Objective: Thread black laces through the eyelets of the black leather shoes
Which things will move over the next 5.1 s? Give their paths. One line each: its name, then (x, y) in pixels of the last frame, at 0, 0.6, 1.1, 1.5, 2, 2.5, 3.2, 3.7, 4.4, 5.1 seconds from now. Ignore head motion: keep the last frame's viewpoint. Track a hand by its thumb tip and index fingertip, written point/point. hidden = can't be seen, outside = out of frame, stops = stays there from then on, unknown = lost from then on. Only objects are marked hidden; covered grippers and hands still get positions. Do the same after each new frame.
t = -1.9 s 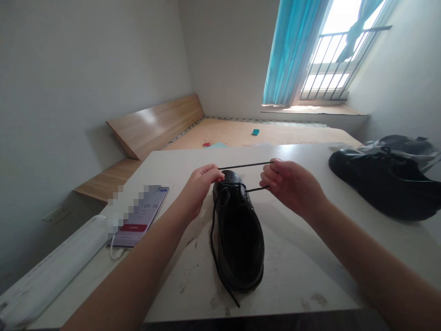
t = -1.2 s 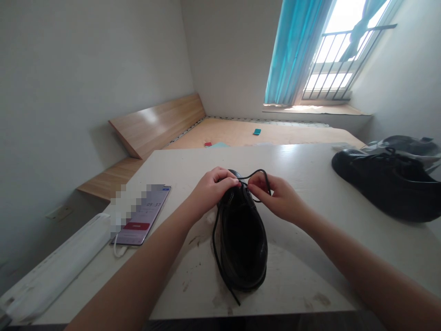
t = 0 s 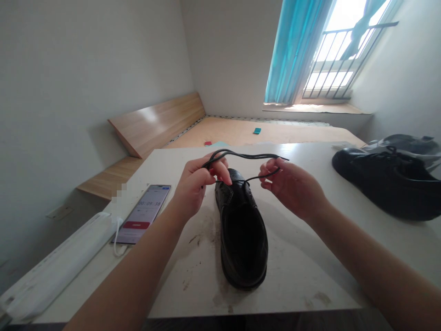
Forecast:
black leather shoe: (242, 228) (243, 230) (242, 230) (243, 232) (242, 230) (242, 229) (242, 228) (244, 235) (252, 240) (254, 235)
black shoelace: (233, 154) (245, 184) (242, 175) (243, 177) (244, 171) (251, 161) (253, 168) (227, 172) (229, 173) (256, 170)
left hand: (216, 177)/(229, 185) (232, 181)/(232, 186) (236, 163)/(241, 171) (241, 172)/(246, 179) (219, 175)/(225, 175) (233, 171)/(215, 191) (224, 155)/(217, 177) (210, 149)/(219, 185) (245, 176)/(257, 208) (249, 204)/(269, 184)
right hand: (274, 160)/(270, 168) (261, 181)/(248, 182) (250, 182)/(241, 176) (247, 190)/(239, 191) (264, 172)/(264, 175) (281, 153)/(281, 164) (288, 151)/(286, 158) (238, 213)/(235, 204) (237, 218)/(227, 192) (259, 171)/(259, 183)

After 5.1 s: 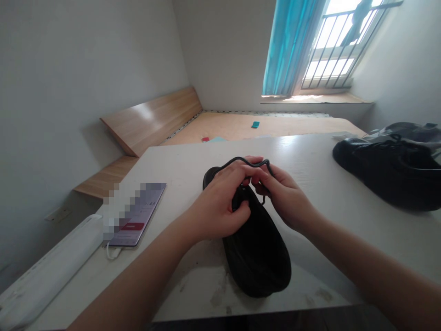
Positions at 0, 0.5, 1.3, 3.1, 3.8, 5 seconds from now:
black leather shoe: (251, 235) (244, 220) (238, 218) stops
black shoelace: (252, 165) (266, 154) (251, 173) (271, 176) stops
left hand: (246, 202)/(266, 180) (244, 177)/(237, 174) (220, 170)/(223, 171) (225, 183)/(238, 178) (219, 192)/(224, 167) (222, 193)/(219, 179)
right hand: (255, 166)/(256, 179) (269, 155)/(260, 168) (246, 181)/(228, 178) (224, 218)/(237, 219) (247, 220)/(239, 228) (249, 219)/(235, 224)

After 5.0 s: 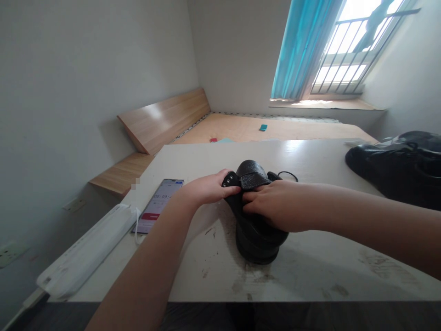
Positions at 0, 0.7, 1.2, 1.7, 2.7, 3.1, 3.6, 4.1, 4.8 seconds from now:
black leather shoe: (255, 215) (254, 216) (263, 214) (277, 225) (256, 236) stops
black shoelace: (287, 176) (287, 176) (287, 176) (287, 176) (295, 197) (297, 188) (288, 149) (278, 191) (262, 192)
black insole: hidden (336, 143) (340, 157) (248, 209) (263, 210) (263, 209) (266, 213) (266, 208) (266, 208)
left hand: (241, 190)/(235, 178) (242, 188)/(239, 176) (248, 195)/(268, 192) (241, 169)/(241, 181) (246, 185)/(253, 187) (248, 182)/(254, 184) (268, 176)/(266, 182) (241, 157)/(247, 177) (252, 179)/(251, 181)
right hand: (267, 215)/(253, 219) (342, 117)/(337, 112) (276, 154)/(279, 155) (260, 162)/(257, 156) (286, 210)/(272, 186) (279, 172)/(282, 180) (285, 155)/(267, 145) (257, 205)/(242, 158) (264, 171)/(255, 172)

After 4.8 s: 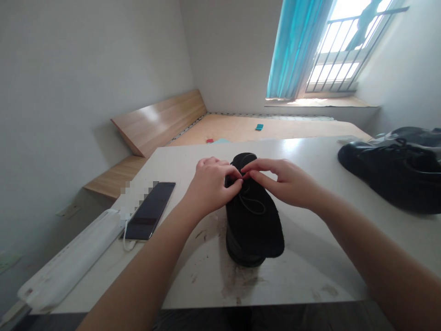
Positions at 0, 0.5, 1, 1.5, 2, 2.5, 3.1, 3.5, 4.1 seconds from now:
black leather shoe: (241, 239) (241, 239) (243, 227) (259, 189) (210, 157) (178, 148) stops
black shoelace: (249, 193) (246, 191) (243, 191) (246, 167) (208, 142) (174, 134) stops
black insole: (254, 210) (254, 210) (251, 210) (270, 171) (215, 140) (179, 133) stops
black leather shoe: (393, 175) (393, 175) (393, 175) (393, 175) (393, 175) (393, 175) (393, 175) (339, 197) (269, 225)
black shoelace: (397, 143) (397, 143) (397, 143) (397, 143) (397, 143) (397, 143) (397, 143) (397, 143) (270, 179)
left hand: (241, 180)/(240, 181) (219, 163)/(225, 169) (228, 202)/(229, 202) (225, 195)/(225, 200) (225, 196)/(226, 201) (226, 195)/(228, 198) (226, 195)/(224, 202) (226, 194)/(226, 201) (228, 166)/(230, 166)
right hand: (252, 172)/(243, 173) (275, 169)/(272, 153) (244, 255)/(280, 200) (283, 211)/(288, 199) (229, 162)/(240, 152) (192, 152)/(205, 145) (284, 187)/(281, 170) unknown

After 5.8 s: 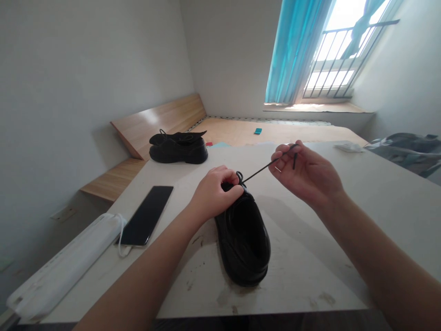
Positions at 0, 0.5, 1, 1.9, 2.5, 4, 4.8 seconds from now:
black shoelace: (256, 173) (260, 170) (246, 189) (249, 189) (240, 187) (241, 190) (240, 185)
left hand: (236, 187)/(233, 191) (237, 192)/(234, 193) (238, 184)/(235, 197) (234, 182)/(231, 190) (232, 176)/(237, 191) (233, 184)/(231, 188) (229, 177)/(224, 184)
right hand: (292, 140)/(300, 150) (300, 134)/(299, 147) (253, 176)/(250, 183) (280, 156)/(287, 177) (243, 184)/(239, 188) (249, 180)/(251, 189) (261, 162)/(256, 179)

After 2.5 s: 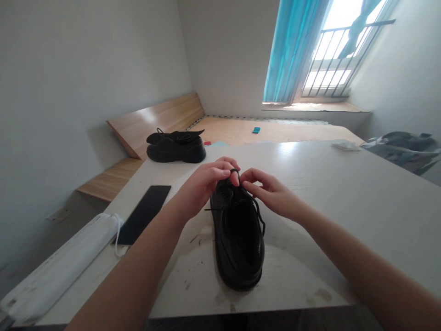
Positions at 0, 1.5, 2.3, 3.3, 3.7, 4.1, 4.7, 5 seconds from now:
left hand: (229, 174)/(235, 189) (231, 182)/(229, 186) (227, 176)/(223, 182) unknown
right hand: (241, 183)/(238, 187) (248, 178)/(249, 187) (259, 160)/(255, 177) (253, 167)/(252, 182) (248, 176)/(247, 188) stops

